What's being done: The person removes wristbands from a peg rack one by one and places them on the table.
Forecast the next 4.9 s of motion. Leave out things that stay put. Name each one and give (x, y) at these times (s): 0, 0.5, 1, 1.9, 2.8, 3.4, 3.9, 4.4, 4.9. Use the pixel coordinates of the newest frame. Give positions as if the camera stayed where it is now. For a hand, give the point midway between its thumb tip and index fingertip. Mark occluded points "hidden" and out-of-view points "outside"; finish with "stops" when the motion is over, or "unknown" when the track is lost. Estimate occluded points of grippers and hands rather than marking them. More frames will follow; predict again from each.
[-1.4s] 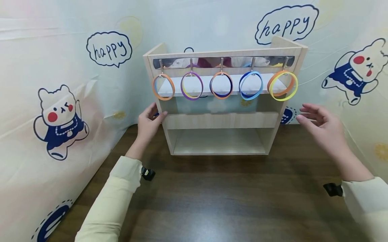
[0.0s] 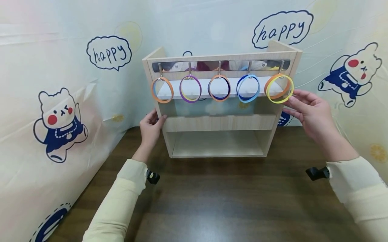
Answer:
yellow wristband: (280, 89) (281, 89) (284, 86) (273, 86) (232, 124) (210, 148) (197, 160) (188, 167) (185, 170)
right hand: (285, 94) (285, 92) (290, 86) (280, 85) (237, 118) (214, 143) (199, 155) (191, 163) (187, 166)

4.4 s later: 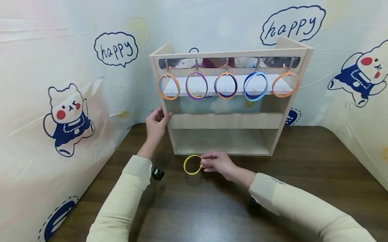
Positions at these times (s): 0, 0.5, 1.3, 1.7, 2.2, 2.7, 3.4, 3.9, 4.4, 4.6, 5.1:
right hand: (195, 160) (192, 163) (189, 165) (189, 166) (190, 166) (193, 163) (211, 146) (240, 131) (271, 109) (282, 102) (288, 93)

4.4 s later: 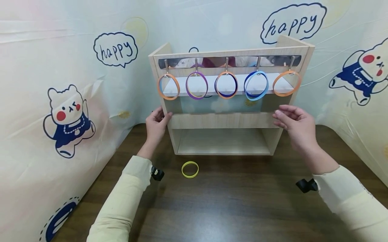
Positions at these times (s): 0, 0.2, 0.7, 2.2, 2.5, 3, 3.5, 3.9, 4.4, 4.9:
orange wristband: (287, 83) (287, 83) (287, 83) (297, 79) (293, 89) (259, 119) (235, 139) (225, 149) (212, 159) (210, 166)
right hand: (272, 109) (283, 101) (288, 92) (304, 80) (298, 91) (263, 120) (239, 138) (227, 147) (214, 156) (211, 163)

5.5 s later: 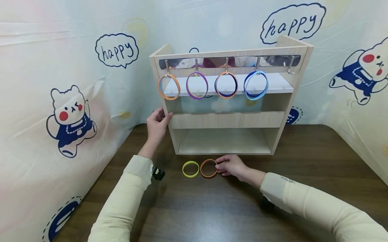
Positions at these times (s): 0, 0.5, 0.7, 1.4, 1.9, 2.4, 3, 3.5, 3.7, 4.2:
right hand: (210, 164) (210, 165) (210, 165) (211, 166) (213, 158) (223, 141) (244, 117) (257, 102) (258, 98) (258, 93)

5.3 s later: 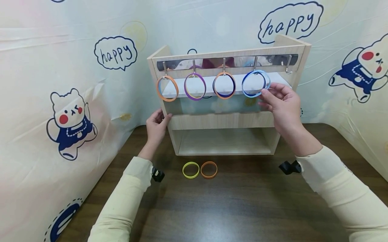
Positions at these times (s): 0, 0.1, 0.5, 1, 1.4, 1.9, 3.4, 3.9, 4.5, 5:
light blue wristband: (256, 83) (256, 83) (250, 93) (241, 112) (236, 125) (231, 141) (228, 166) (227, 168) stops
right hand: (259, 87) (259, 87) (254, 93) (245, 112) (240, 125) (235, 140) (230, 165) stops

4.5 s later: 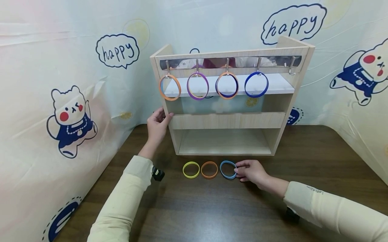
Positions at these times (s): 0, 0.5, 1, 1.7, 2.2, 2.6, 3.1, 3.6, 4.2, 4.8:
right hand: (230, 169) (231, 168) (234, 153) (241, 130) (248, 116) (257, 102) (260, 92) (258, 91) (258, 91) (266, 86)

